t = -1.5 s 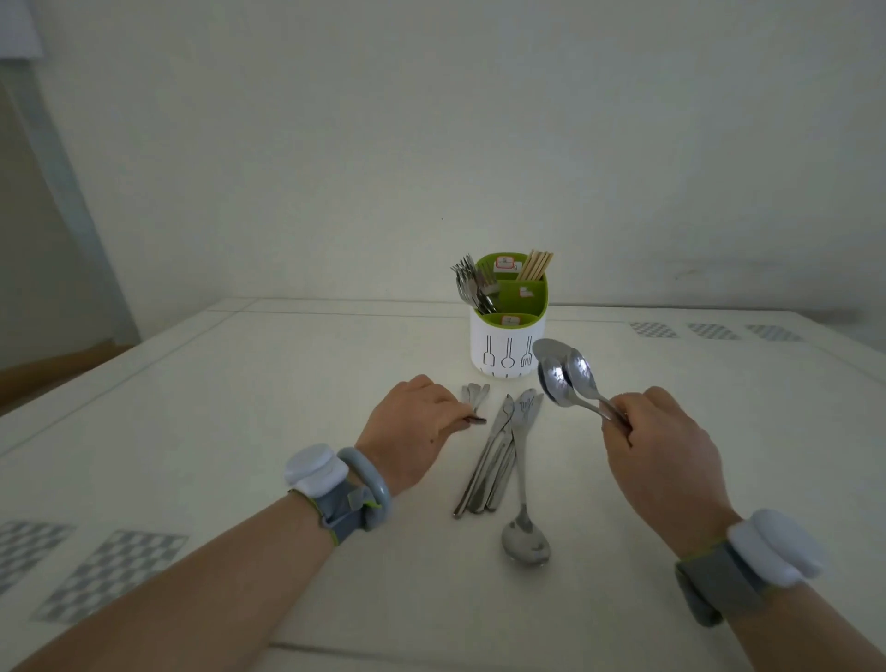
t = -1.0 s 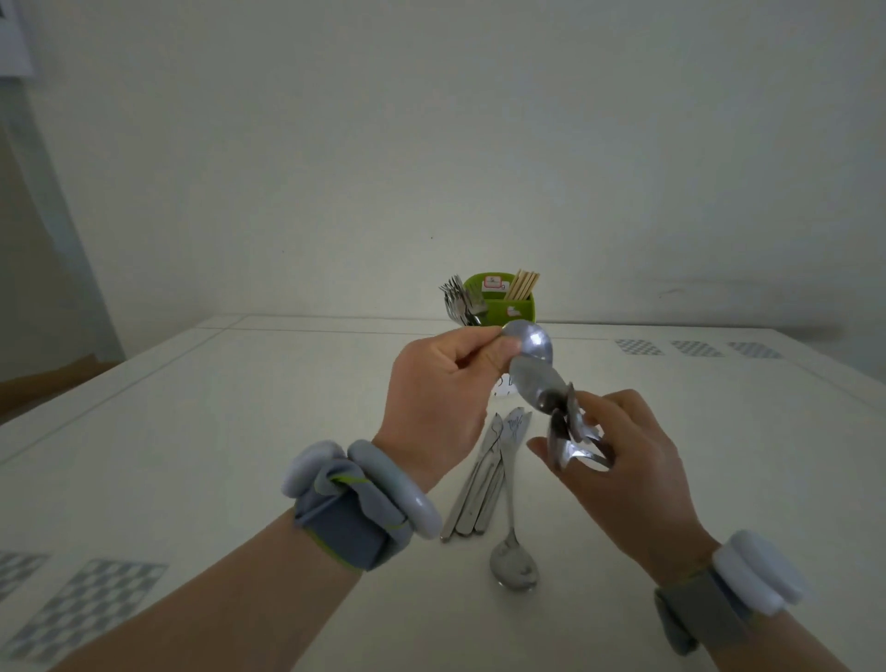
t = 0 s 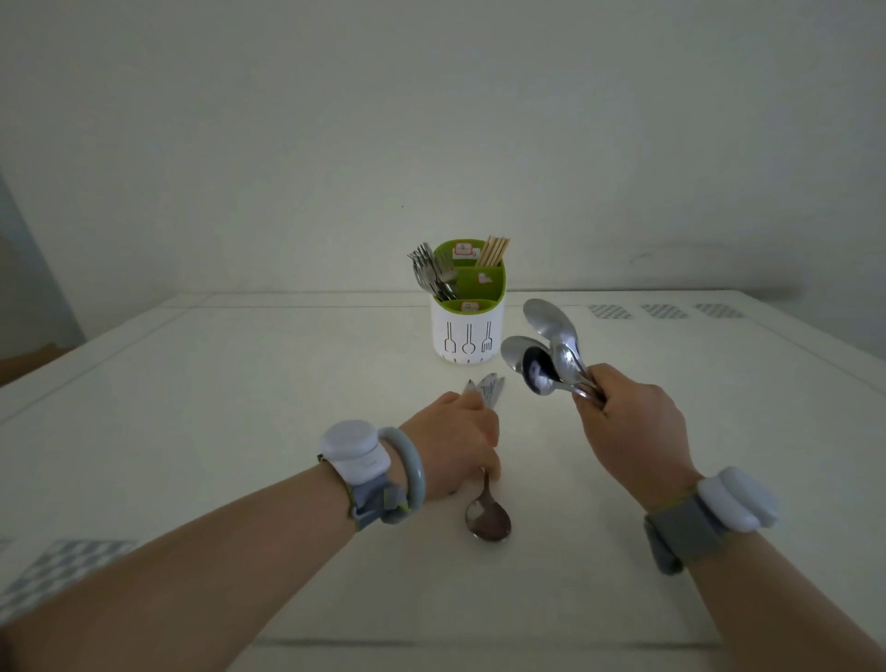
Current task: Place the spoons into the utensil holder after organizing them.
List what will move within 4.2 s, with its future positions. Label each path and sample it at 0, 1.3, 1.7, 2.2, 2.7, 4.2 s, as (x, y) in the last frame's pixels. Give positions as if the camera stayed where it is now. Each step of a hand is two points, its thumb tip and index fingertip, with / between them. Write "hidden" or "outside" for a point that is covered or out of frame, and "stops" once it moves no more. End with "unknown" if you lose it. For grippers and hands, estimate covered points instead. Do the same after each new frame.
bunch of metal spoons: (574, 378) (584, 373) (572, 340) (537, 326) (535, 223) (518, 263)
metal spoon: (487, 474) (564, 398) hidden hidden hidden hidden
left hand: (481, 460)/(507, 467) (507, 378)/(536, 406) (557, 394)/(556, 429) (519, 416)/(482, 436) (454, 312)/(449, 300) (449, 302)/(455, 305)
right hand: (585, 389)/(601, 409) (535, 348)/(538, 389) (517, 324)/(521, 352) (496, 364)/(489, 378) (502, 252)/(504, 254) (495, 273)/(503, 287)

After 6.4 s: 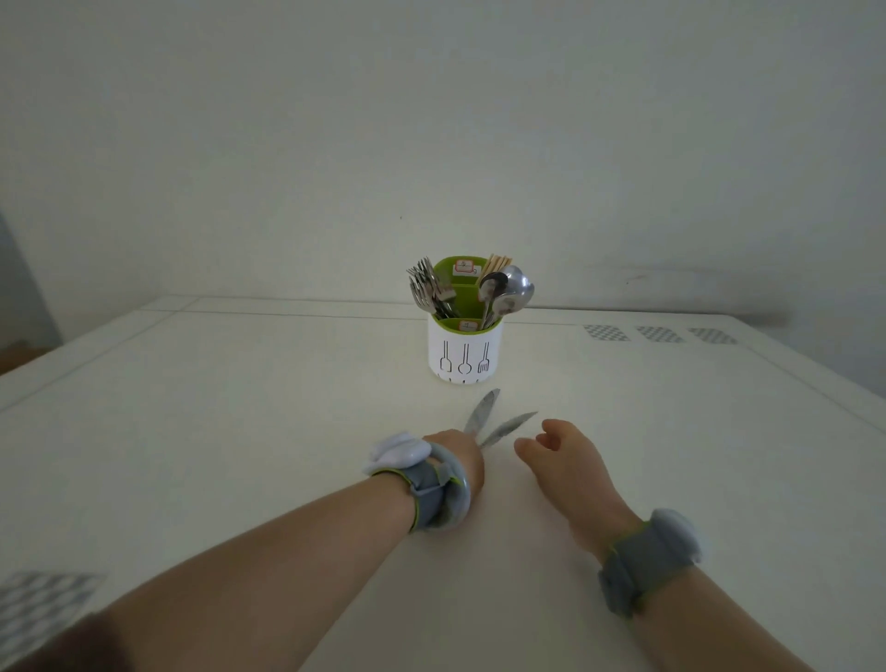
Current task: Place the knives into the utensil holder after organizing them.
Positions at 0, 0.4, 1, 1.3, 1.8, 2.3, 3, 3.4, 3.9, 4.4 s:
bunch of metal table knives: hidden (475, 452) (511, 468) (514, 471) (530, 366) (466, 161) (442, 237) (439, 254) (439, 263) (435, 262)
right hand: (519, 439)/(537, 420) (503, 426)/(488, 446) (519, 411)/(518, 432) (514, 424)/(504, 447) (509, 346)/(509, 368) (443, 156)/(455, 171) (441, 252)/(449, 251) (439, 264)/(448, 266) (449, 245)/(445, 246) (506, 225)/(492, 223)

